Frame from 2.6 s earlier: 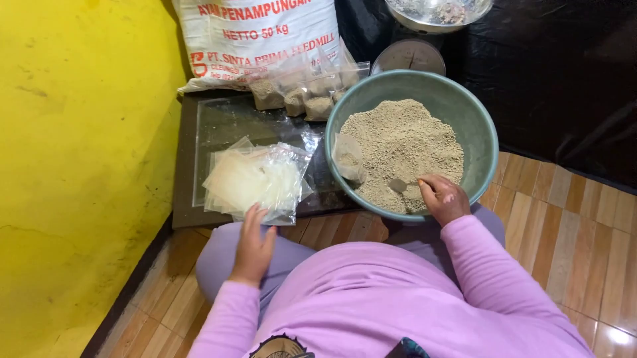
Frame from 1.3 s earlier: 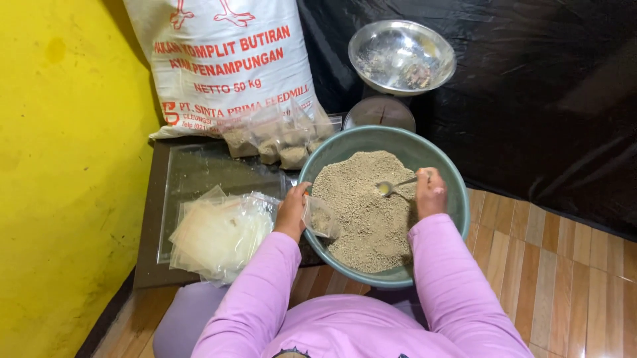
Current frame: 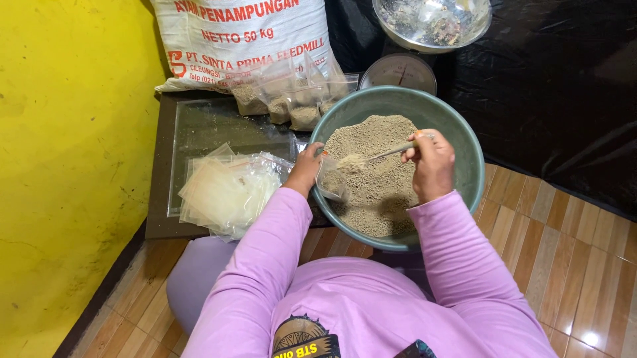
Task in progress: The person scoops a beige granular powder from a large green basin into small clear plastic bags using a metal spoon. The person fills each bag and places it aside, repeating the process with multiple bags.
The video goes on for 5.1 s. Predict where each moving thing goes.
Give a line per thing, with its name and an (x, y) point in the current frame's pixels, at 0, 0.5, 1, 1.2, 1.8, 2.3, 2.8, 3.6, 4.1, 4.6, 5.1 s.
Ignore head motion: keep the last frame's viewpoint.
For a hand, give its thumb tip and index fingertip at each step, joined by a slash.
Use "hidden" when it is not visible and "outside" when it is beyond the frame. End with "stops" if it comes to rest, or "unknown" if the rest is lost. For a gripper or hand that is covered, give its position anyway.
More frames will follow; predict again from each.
metal spoon: (380, 154) (339, 176) (343, 176) (355, 166) (412, 139) (402, 154) (397, 148) (357, 172) (350, 173) (410, 151) (420, 153)
right hand: (418, 133)/(411, 137) (349, 180)/(346, 179) (354, 179)/(351, 175) (378, 164)/(373, 165) (444, 142)/(438, 138) (422, 149)/(416, 148) (435, 145)/(432, 142) (379, 162)/(376, 163) (373, 163)/(371, 166) (445, 143)/(438, 142) (450, 151)/(443, 151)

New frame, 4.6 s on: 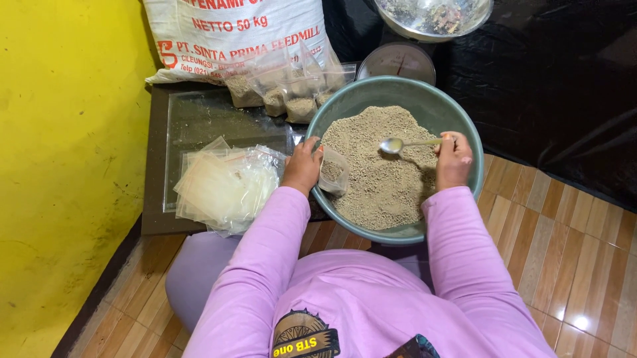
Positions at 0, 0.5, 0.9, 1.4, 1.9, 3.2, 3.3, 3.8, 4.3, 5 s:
metal spoon: (410, 144) (419, 146) (402, 148) (402, 145) (394, 156) (413, 137) (418, 132) (406, 150) (399, 152) (380, 163)
right hand: (446, 136)/(438, 134) (450, 143)/(443, 143) (419, 146)/(414, 143) (437, 141)/(431, 139) (436, 148)/(432, 146) (446, 137)/(441, 132) (447, 138)/(443, 133) (428, 146)/(424, 145) (432, 144)/(424, 145) (423, 148)/(415, 147)

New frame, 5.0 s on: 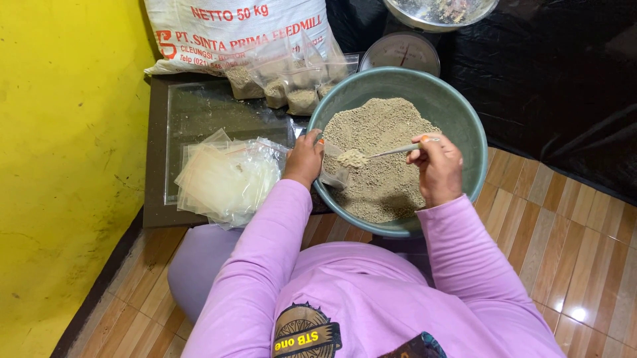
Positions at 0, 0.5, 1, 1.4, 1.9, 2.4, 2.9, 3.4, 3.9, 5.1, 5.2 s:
metal spoon: (380, 154) (338, 168) (387, 149) (412, 154) (405, 156) (404, 153) (406, 146) (401, 147) (395, 159) (373, 155) (362, 159)
small clear plastic bag of granules: (335, 167) (334, 167) (334, 167) (334, 168) (339, 171) (337, 171) (348, 169) (350, 168) (348, 168) stops
left hand: (319, 146)/(322, 134) (318, 147)/(321, 134) (318, 146)/(320, 135) (316, 154)/(318, 140) (339, 186)/(338, 185) (320, 169)/(323, 167) (333, 177)/(335, 173) (342, 181)/(343, 180) (326, 166)/(329, 149) (316, 155)/(318, 138) (316, 155)/(318, 139)
right hand: (425, 139)/(417, 138) (353, 180)/(349, 176) (436, 143)/(426, 142) (435, 148)/(431, 145) (425, 152)/(421, 149) (418, 152)/(415, 148) (426, 150)/(422, 146) (421, 150)/(417, 146) (410, 157)/(403, 156) (404, 153)/(398, 149) (376, 165)/(370, 162)

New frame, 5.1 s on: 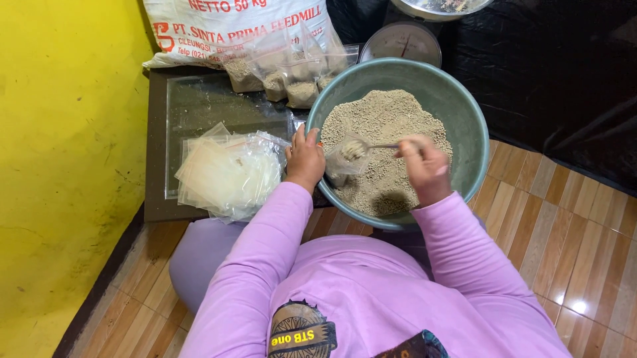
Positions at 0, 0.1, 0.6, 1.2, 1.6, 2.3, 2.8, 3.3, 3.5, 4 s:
metal spoon: (374, 147) (363, 152) (357, 156) (361, 147) (419, 114) (406, 115) (403, 121) (406, 121) (403, 124) (364, 147)
right hand: (405, 145)/(400, 141) (377, 157)/(371, 155) (367, 151)/(364, 149) (362, 130)/(363, 134) (463, 108)/(457, 105) (421, 121)/(415, 118) (436, 123)/(432, 120) (450, 118)/(445, 116) (451, 117)/(445, 115) (385, 142)/(379, 140)

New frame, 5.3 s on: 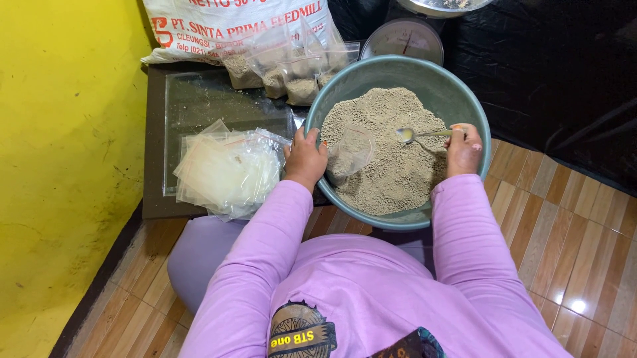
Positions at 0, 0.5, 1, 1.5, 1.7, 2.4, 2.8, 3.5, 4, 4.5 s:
metal spoon: (424, 134) (436, 138) (404, 136) (401, 134) (407, 128) (371, 141) (421, 114) (434, 126) (410, 135) (402, 132)
right hand: (456, 129)/(451, 129) (470, 132)/(465, 133) (431, 136)/(427, 132) (432, 129)/(426, 127) (444, 123)/(439, 122) (399, 134)/(395, 132) (462, 113)/(453, 110) (464, 126)/(457, 123) (435, 131)/(431, 129) (436, 128)/(429, 127)

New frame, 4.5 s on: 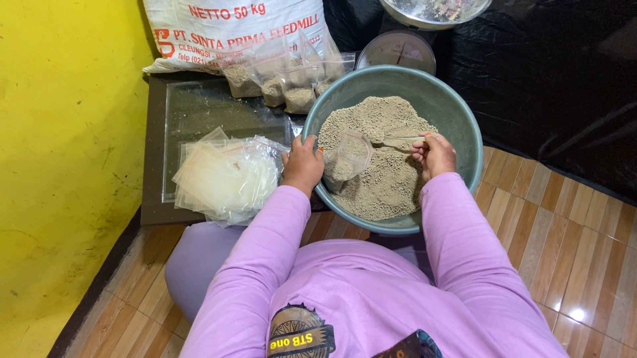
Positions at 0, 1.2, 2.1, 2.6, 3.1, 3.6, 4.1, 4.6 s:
metal spoon: (397, 138) (375, 145) (422, 128) (421, 128) (403, 134) (399, 145) (421, 131) (402, 143)
right hand: (430, 135)/(423, 133) (412, 138)/(404, 134) (454, 129)/(452, 127) (446, 137)/(445, 130) (428, 137)/(425, 133) (426, 136)/(420, 136) (452, 134)/(446, 132) (431, 137)/(424, 137)

